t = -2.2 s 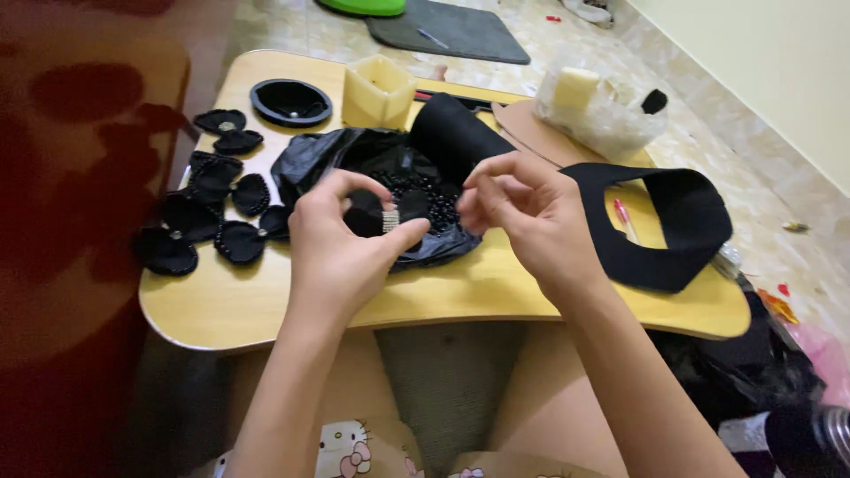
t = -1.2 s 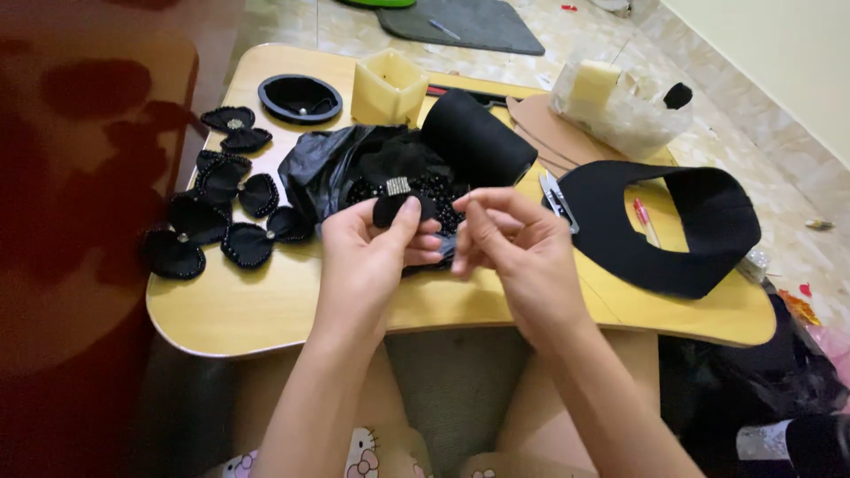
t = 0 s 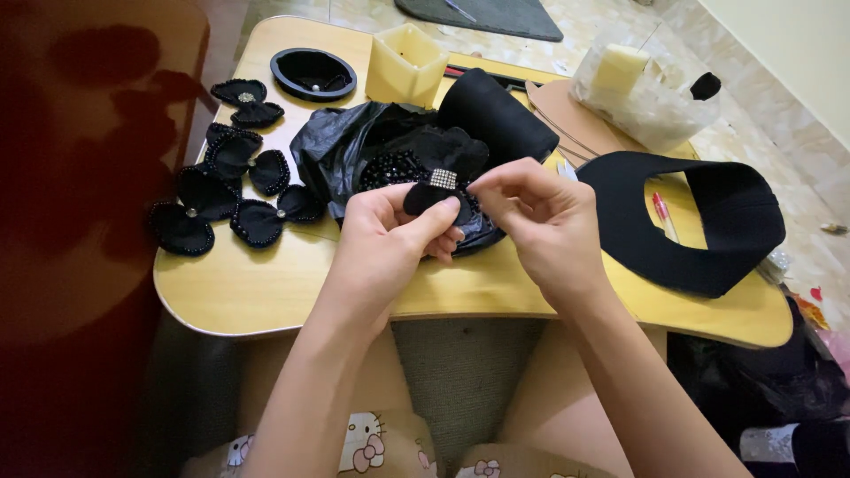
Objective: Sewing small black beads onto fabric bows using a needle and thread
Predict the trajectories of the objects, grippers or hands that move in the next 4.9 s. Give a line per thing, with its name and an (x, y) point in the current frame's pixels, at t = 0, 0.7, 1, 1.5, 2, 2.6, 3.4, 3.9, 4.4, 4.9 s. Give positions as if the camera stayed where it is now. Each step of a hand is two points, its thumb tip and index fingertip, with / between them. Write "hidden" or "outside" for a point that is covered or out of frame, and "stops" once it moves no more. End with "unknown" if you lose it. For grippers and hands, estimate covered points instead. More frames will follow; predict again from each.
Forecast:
black fabric bow with square rhinestone centre: (444, 179) (452, 182) (447, 180) (450, 186) (449, 186) (451, 186) (450, 186) (347, 156) (296, 157) (282, 178)
sewing needle with thread: (464, 190) (476, 200) (475, 201) (473, 204) (471, 203) (470, 206) hidden hidden hidden (442, 220)
left hand: (454, 203)/(455, 218) (459, 208)/(459, 221) (455, 202)/(455, 218) (458, 209)/(458, 218) (457, 209)/(458, 220) (461, 209)/(461, 221) (463, 212)/(461, 227) (346, 185)/(336, 199) (290, 176)/(254, 165) (407, 203)/(398, 202)
right hand: (476, 192)/(474, 181) (481, 191)/(476, 193) (555, 164)/(536, 165) (484, 198)/(481, 194) (476, 198)/(477, 195) (475, 202)/(473, 198) (453, 214)/(460, 199) (620, 146)/(610, 151) (521, 198)/(510, 194) (457, 226)/(453, 224)

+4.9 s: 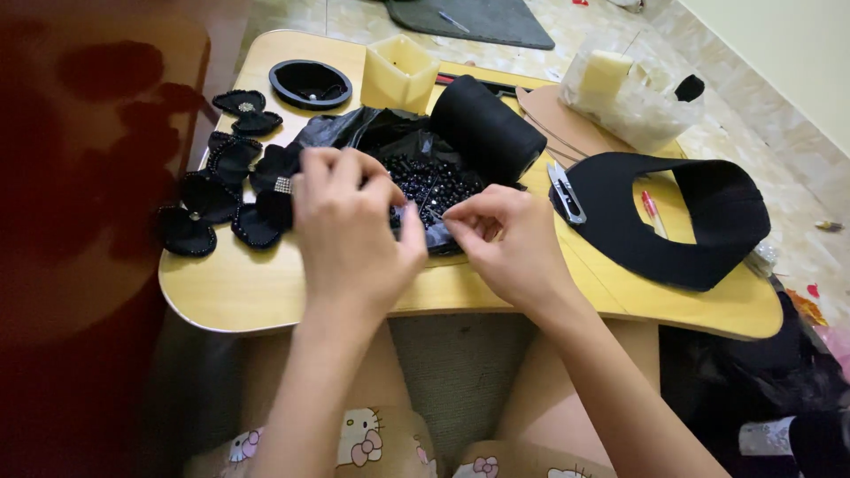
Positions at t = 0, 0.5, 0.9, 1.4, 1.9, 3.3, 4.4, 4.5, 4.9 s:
sewing needle with thread: (440, 220) (435, 214) (427, 199) (436, 196) stops
left hand: (405, 205)/(396, 204) (403, 221)/(396, 224) (414, 220)/(409, 214) (414, 220)/(413, 218) stops
right hand: (454, 227)/(450, 224) (454, 228)/(450, 225) (446, 214)/(441, 211) (450, 215)/(449, 205) (453, 212)/(455, 198) stops

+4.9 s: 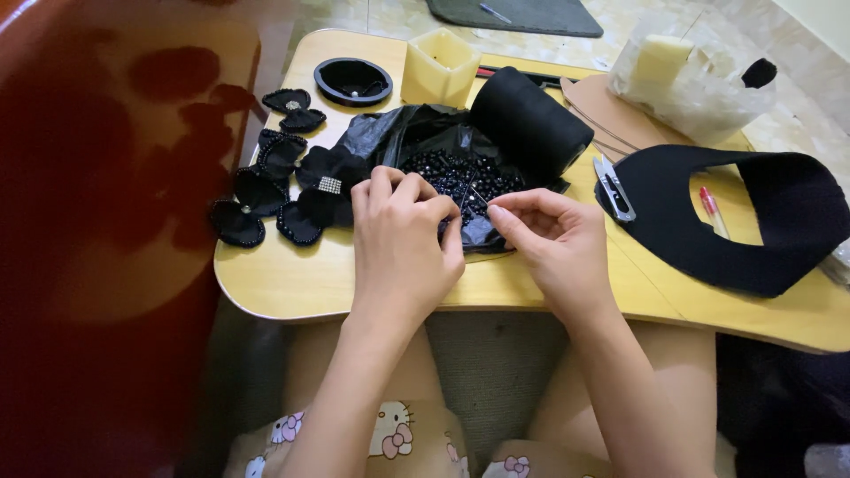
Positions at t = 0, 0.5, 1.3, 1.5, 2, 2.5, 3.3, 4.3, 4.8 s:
sewing needle with thread: (478, 195) (482, 197) (482, 197) (481, 197) (480, 197) (465, 180) (475, 202) (455, 215) (456, 200)
right hand: (492, 212)/(496, 200) (494, 212)/(499, 199) (495, 214)/(499, 199) (495, 212)/(497, 201) (491, 212)/(494, 199) (482, 199)/(481, 184) (490, 218)/(486, 205) (478, 229)/(467, 223) (475, 214)/(464, 203)

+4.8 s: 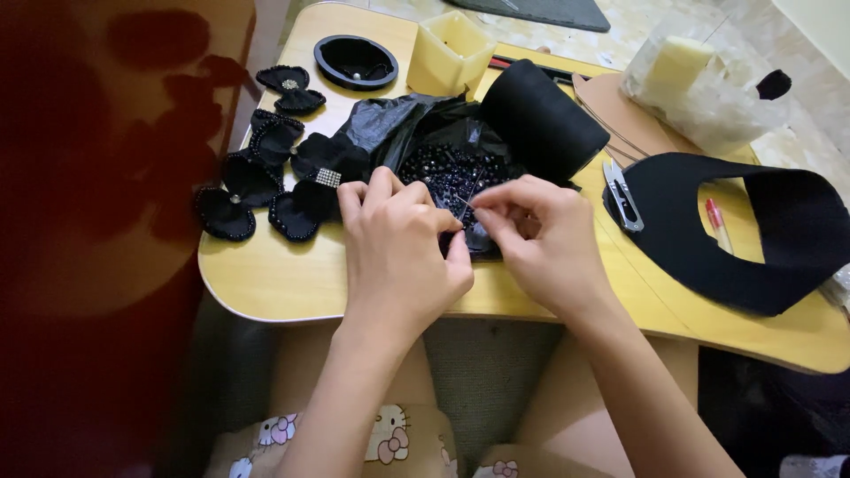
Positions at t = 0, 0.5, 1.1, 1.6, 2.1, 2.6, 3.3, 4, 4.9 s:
sewing needle with thread: (464, 200) (462, 220) (462, 224) (468, 215) (466, 215) (462, 214) (481, 226) (483, 230) (492, 225)
right hand: (482, 217)/(472, 205) (486, 237)/(475, 227) (475, 232)/(453, 206) (490, 231)/(481, 223) (489, 231)/(479, 225) (478, 229)/(469, 208) (504, 239)/(494, 233) (506, 242)/(495, 235) (514, 239)/(506, 228)

